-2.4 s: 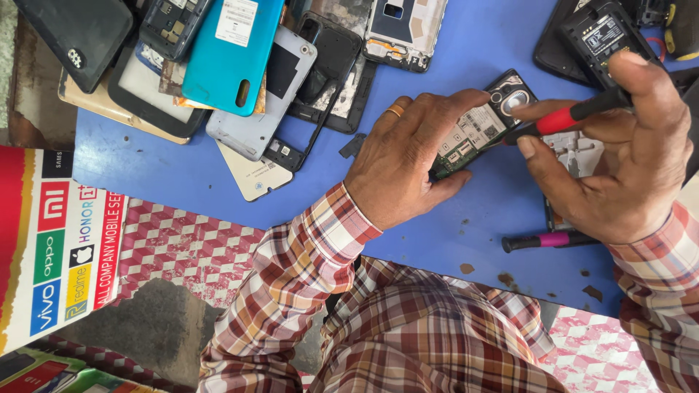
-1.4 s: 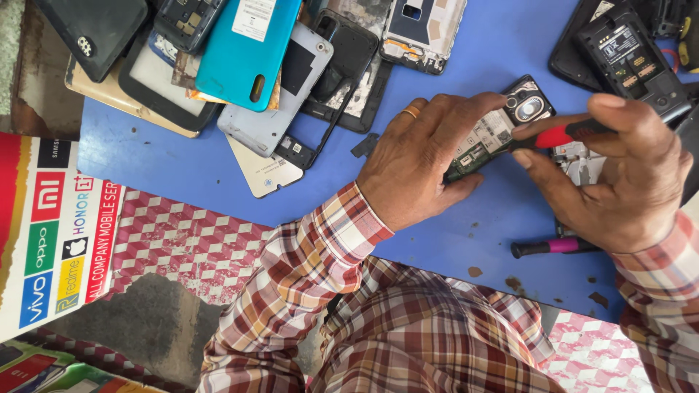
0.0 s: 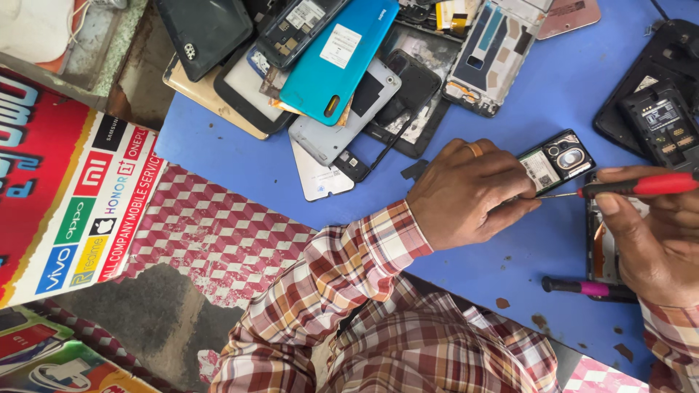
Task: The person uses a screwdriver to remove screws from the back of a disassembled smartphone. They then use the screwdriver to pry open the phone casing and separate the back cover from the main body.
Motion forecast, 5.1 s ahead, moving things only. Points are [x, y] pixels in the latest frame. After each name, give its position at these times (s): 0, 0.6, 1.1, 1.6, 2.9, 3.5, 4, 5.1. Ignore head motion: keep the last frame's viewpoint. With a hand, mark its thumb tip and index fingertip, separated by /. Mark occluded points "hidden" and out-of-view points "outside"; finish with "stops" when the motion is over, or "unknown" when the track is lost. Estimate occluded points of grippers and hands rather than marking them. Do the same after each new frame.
red and black screwdriver: [650, 187] [687, 206] [679, 248] [668, 246] [651, 194] [622, 197] [643, 191] [693, 171]
small black phone with exposed circuit board: [537, 169] [550, 169] [550, 169] [550, 169] [537, 175] [534, 174] [536, 175] [521, 224]
left hand: [534, 210]/[522, 197] [542, 204]/[528, 194] [547, 222]/[533, 205] [550, 223]/[533, 210] [517, 224]/[529, 157] [513, 220]/[533, 155] [513, 218]/[537, 158] [506, 281]/[495, 233]
right hand: [605, 193]/[610, 186] [632, 205]/[640, 196] [624, 245]/[621, 206] [611, 240]/[621, 208] [607, 202]/outside [587, 208]/[611, 177] [600, 199]/[636, 180] [652, 182]/[672, 171]

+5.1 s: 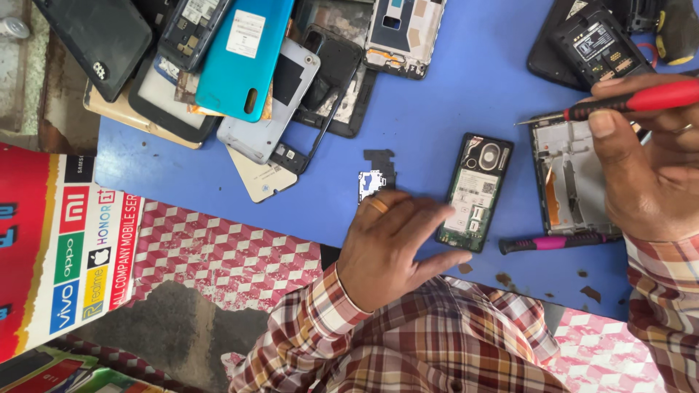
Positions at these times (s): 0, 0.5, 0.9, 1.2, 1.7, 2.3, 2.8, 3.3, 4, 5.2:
red and black screwdriver: [644, 100] [610, 101] [622, 98] [654, 97] [670, 105] [668, 133] outside [688, 104] [696, 108] outside
small black and silver phone cover plate: [376, 176] [372, 171] [384, 139] [390, 127] stops
left hand: [467, 256]/[447, 208] [390, 207]/[385, 192] [405, 193]/[407, 162] [470, 191]/[463, 141] [537, 159]/[525, 123] [537, 151]/[526, 140] [522, 124]/[530, 118] [539, 152]/[548, 133] [529, 135]/[530, 137] [531, 149]/[540, 140]
right hand: [604, 121]/[623, 105] [607, 121]/[606, 110] [597, 122]/[597, 114] [612, 119]/[636, 96] [630, 132]/outside [621, 147]/outside outside [645, 132]/outside [650, 131]/outside [665, 133]/outside

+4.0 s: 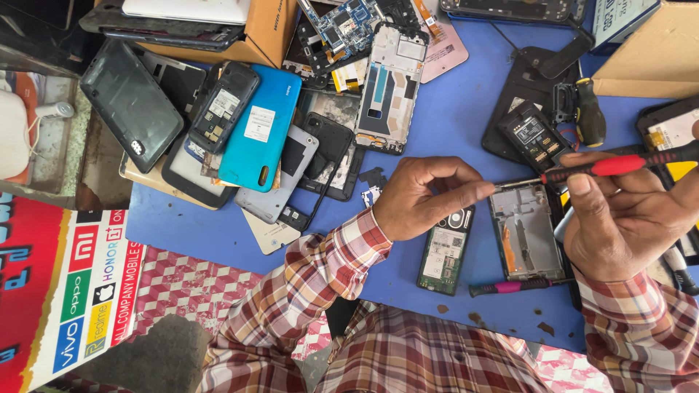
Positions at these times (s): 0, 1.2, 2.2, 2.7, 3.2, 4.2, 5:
red and black screwdriver: [614, 166] [621, 173] [624, 180] [621, 181] [617, 196] [610, 199] [614, 185]
left hand: [483, 192]/[486, 192] [485, 203]/[492, 196] [487, 206]/[497, 200] [486, 206]/[495, 199] [483, 203]/[491, 196] [482, 206]/[491, 197] [483, 210]/[481, 184]
right hand: [582, 184]/[686, 148] [589, 187]/outside [589, 190]/[685, 155] [583, 193]/[698, 153] [579, 199]/outside [572, 203]/[698, 170] [573, 193]/outside

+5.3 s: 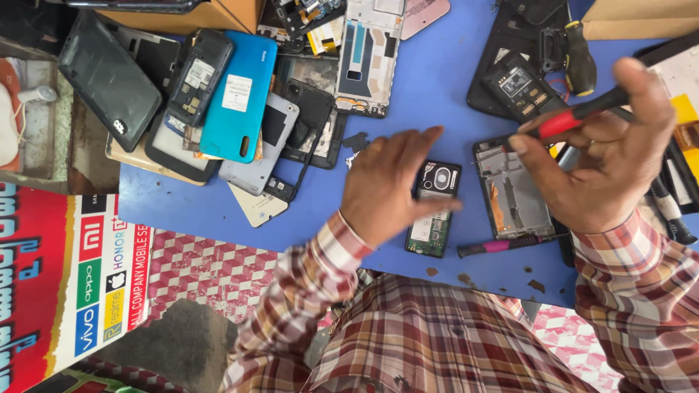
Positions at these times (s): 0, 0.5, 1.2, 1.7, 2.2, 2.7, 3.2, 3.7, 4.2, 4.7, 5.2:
red and black screwdriver: [559, 122] [535, 115] [537, 109] [532, 109] [523, 120] [505, 145] [501, 138] [502, 140] [505, 140] [497, 144] [508, 138]
small black phone with exposed circuit board: [433, 211] [426, 173] [426, 170] [426, 171] [426, 169] [424, 169] [424, 168] [423, 170] [427, 173] [424, 171] [427, 163]
left hand: [458, 197]/[437, 127] [436, 193]/[448, 124] [438, 188]/[447, 123] stops
right hand: [530, 137]/[630, 74] [505, 136]/[574, 64] [507, 127]/[575, 56] [504, 127]/[569, 58] [491, 134]/[555, 69] [480, 156]/[514, 111] [479, 162]/[516, 103] [482, 159]/[519, 113] [479, 165]/[513, 111] [472, 158]/[503, 107] [484, 160]/[513, 107]

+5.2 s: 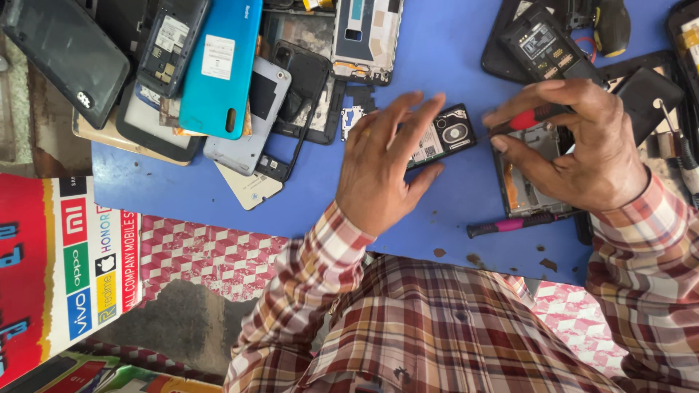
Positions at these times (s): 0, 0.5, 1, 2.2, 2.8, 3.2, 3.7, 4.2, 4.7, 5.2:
red and black screwdriver: [524, 120] [521, 126] [524, 122] [524, 115] [536, 112] [540, 107] [540, 114] [536, 102] [533, 120] [617, 87]
small black phone with exposed circuit board: [427, 143] [420, 147] [422, 153] [432, 156] [434, 155] [432, 156] [436, 152] [433, 152] [433, 157] [423, 159]
left hand: [439, 172]/[432, 99] [397, 183]/[377, 142] [410, 198]/[386, 153] [426, 209]/[401, 151] [426, 208]/[403, 149] [426, 207]/[403, 148] [429, 205]/[404, 144] [429, 199]/[404, 140] [425, 195]/[401, 137] [422, 196]/[387, 150]
right hand: [494, 143]/[534, 84] [488, 139]/[539, 86] [499, 140]/[534, 90] [498, 131]/[549, 75] [504, 126]/[567, 63] [506, 130]/[564, 66] [504, 129]/[567, 72] [503, 128]/[564, 69] [500, 136]/[546, 89] [554, 105]/outside

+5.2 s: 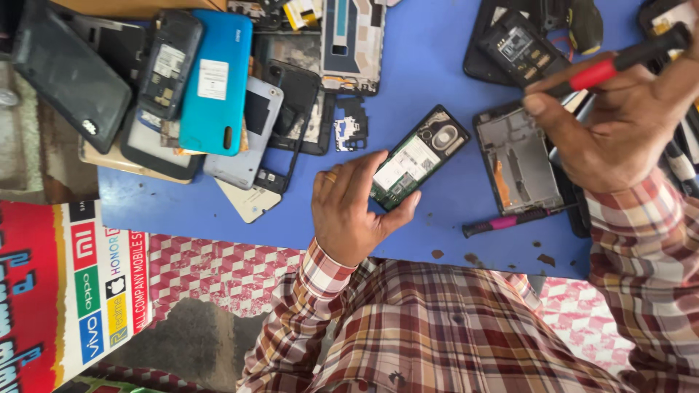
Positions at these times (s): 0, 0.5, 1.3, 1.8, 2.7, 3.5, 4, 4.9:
red and black screwdriver: [592, 75] [504, 114] [498, 115] [501, 116] [514, 113] [512, 120] [511, 118] [506, 122]
left hand: [418, 194]/[381, 152] [422, 206]/[377, 164] [422, 208]/[377, 165] [419, 201]/[377, 163] [421, 195]/[392, 157] [420, 194]/[392, 155] [420, 194]/[392, 154] [422, 189]/[395, 150]
right hand: [536, 97]/[670, 14] [478, 165]/[476, 135] [474, 165]/[476, 138] [472, 162]/[475, 134] [496, 120]/[549, 58] [490, 126]/[539, 75] [490, 121]/[533, 75] [478, 135]/[517, 95]

